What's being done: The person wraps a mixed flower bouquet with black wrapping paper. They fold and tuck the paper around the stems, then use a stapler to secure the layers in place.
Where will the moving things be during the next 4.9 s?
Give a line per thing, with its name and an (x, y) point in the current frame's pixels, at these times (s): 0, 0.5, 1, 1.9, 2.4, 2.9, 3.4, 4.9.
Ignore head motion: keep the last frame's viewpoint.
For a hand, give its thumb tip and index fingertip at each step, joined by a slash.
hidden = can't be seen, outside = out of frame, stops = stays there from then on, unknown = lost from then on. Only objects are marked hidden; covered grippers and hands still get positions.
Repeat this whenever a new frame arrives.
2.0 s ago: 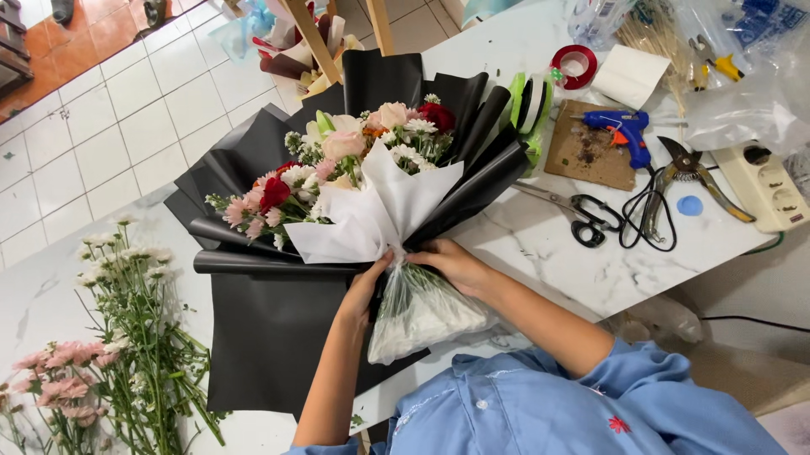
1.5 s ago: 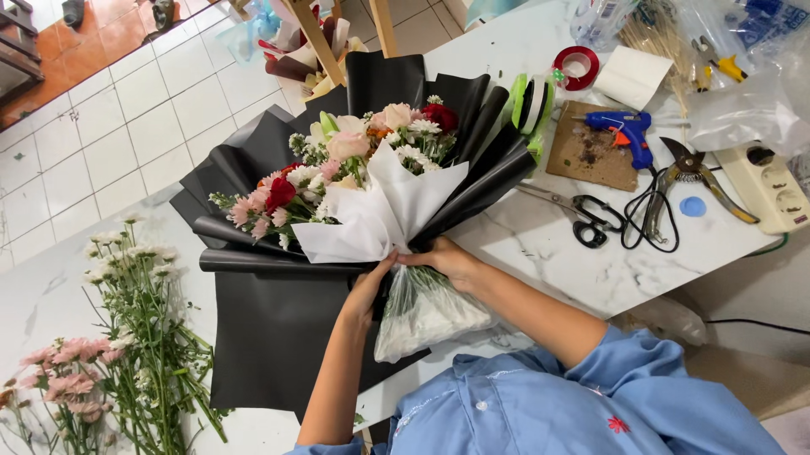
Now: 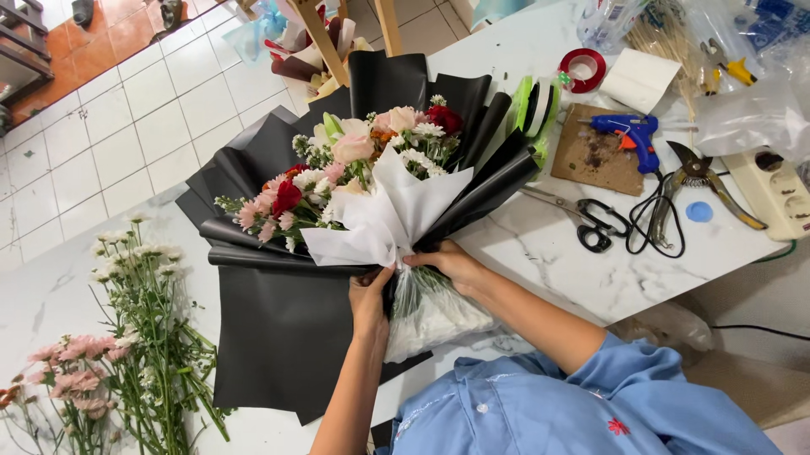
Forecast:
flower bouquet in black and white wrapping: (382, 209) (377, 207) (375, 209) (365, 206) (357, 213) (362, 214) (364, 207) (363, 214)
left hand: (396, 255)/(378, 260) (400, 255)/(385, 268) (414, 253)/(401, 266) (396, 285)/(389, 275) (416, 279)/(415, 236) (443, 251)/(441, 206) (431, 229)/(450, 198) (426, 231)/(445, 205)
right hand: (396, 252)/(403, 252) (397, 254)/(401, 253) (421, 223)/(447, 243) (506, 180)/(504, 179) (453, 138)/(478, 151) (500, 172)/(495, 161) (507, 202)/(506, 196) (445, 252)/(442, 255)

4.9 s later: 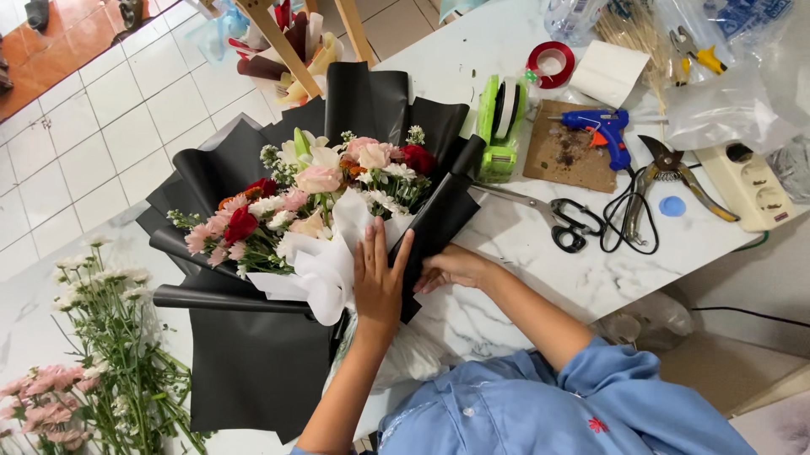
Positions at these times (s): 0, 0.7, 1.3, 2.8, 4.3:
flower bouquet in black and white wrapping: (329, 238) (332, 235) (328, 232) (337, 201) (356, 198)
black wrapping paper sheet: (262, 367) (262, 367) (262, 367) (262, 367) (288, 383)
left hand: (394, 255)/(411, 229) (402, 250)/(424, 223) (321, 331)/(324, 357) (377, 253)/(369, 254) (274, 321)/(264, 322)
right hand: (418, 269)/(416, 272) (431, 205)/(432, 200) (437, 283)/(435, 260) (377, 263)/(379, 247) (343, 328)/(346, 307)

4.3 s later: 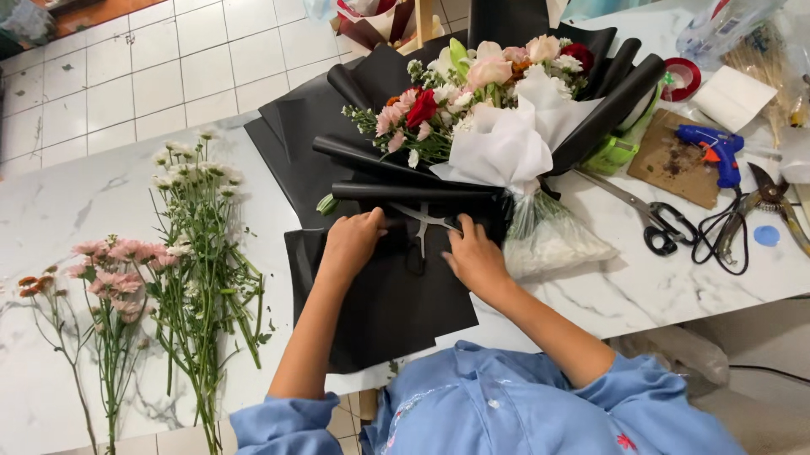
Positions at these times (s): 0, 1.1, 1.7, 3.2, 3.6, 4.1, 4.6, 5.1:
black wrapping paper sheet: (383, 291) (396, 272) (388, 253) (399, 279) (391, 276) (391, 271) (370, 285) (382, 282)
small black-handled scissors: (421, 231) (421, 231) (421, 231) (421, 231) (421, 231) (421, 231) (421, 231) (443, 221)
left hand: (384, 230)/(377, 227) (376, 239)/(375, 198) (346, 243)/(318, 218) (339, 299)/(336, 267) (341, 289)/(304, 281) (404, 277)/(368, 245) (366, 293)/(315, 269) (376, 292)/(336, 262)
right hand: (446, 254)/(455, 235) (436, 252)/(434, 238) (435, 284)/(429, 298) (413, 348)/(385, 290) (409, 311)/(385, 289) (457, 280)/(430, 262) (432, 272)/(417, 251) (436, 251)/(437, 229)

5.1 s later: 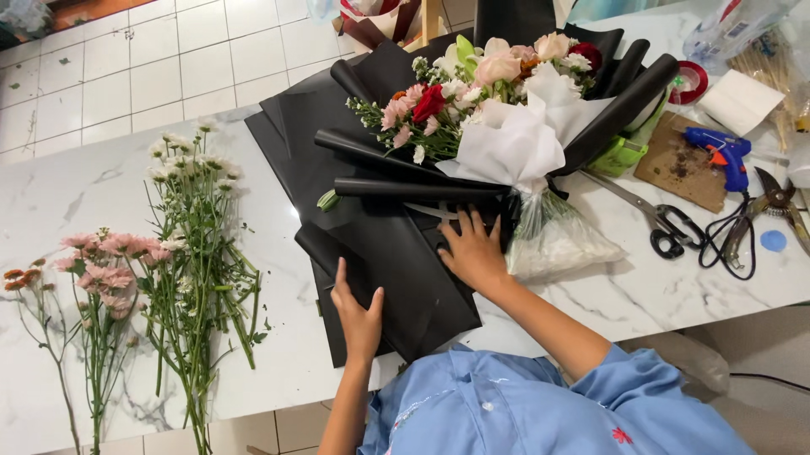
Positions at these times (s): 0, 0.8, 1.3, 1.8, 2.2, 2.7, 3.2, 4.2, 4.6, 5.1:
black wrapping paper sheet: (386, 281) (396, 269) (394, 291) (399, 273) (394, 271) (397, 263) (399, 263) (391, 273) stops
left hand: (380, 291)/(339, 259) (422, 287)/(391, 255) (408, 307)/(372, 281) (422, 286)/(391, 253) (393, 271)/(358, 250) (407, 270)/(389, 240) (410, 258)/(391, 228) (407, 276)/(383, 241) (405, 268)/(384, 239) (404, 268)/(382, 239)
right hand: (441, 251)/(442, 228) (427, 298)/(436, 281) (430, 312)/(430, 295) (440, 286)/(415, 277) (431, 288)/(413, 285) (412, 319)/(409, 291) (423, 281)/(409, 256) (418, 304)/(402, 280) (415, 297)/(399, 278) (417, 295)/(402, 279)

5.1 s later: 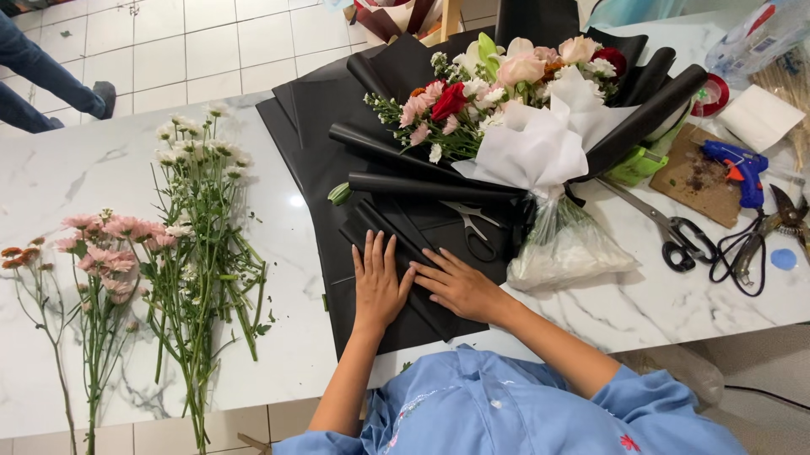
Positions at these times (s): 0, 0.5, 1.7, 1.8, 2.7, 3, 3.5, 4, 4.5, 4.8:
strip of clear tape: hidden hidden hidden hidden hidden hidden (649, 168) (621, 189) hidden hidden
right hand: (428, 296)/(413, 279) (423, 286)/(409, 260) (424, 288)/(411, 261) (428, 290)/(415, 262) (669, 135)/(668, 147) (661, 160)/(656, 158) (646, 164)/(647, 169) (625, 190)/(624, 181) (429, 288)/(412, 266) (426, 293)/(411, 267)

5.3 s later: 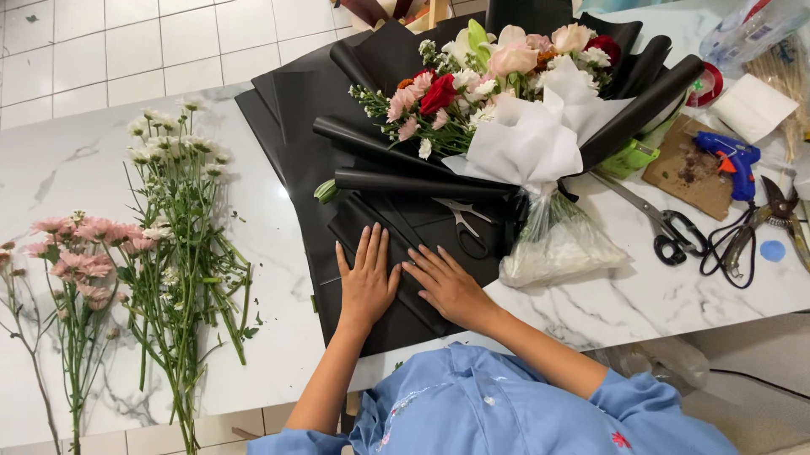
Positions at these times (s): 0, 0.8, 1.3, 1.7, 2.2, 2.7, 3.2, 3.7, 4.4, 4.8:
strip of clear tape: hidden hidden hidden hidden hidden (641, 158) (613, 173) (540, 216) (450, 270) (433, 264)
left hand: (400, 266)/(387, 231) (406, 268)/(388, 230) (408, 270)/(387, 231) (407, 273)/(386, 234) (411, 271)/(390, 231) (410, 271)/(391, 232) (409, 270)/(391, 232) (408, 270)/(397, 232) (444, 275)/(402, 231) (447, 284)/(403, 231)
right hand: (417, 290)/(401, 265) (409, 296)/(413, 273) (413, 300)/(423, 287) (567, 199)/(581, 202) (651, 141)/(649, 140) (638, 157)/(635, 160) (612, 171)/(614, 169) (445, 296)/(414, 276) (456, 279)/(448, 261) (435, 265)/(425, 223)

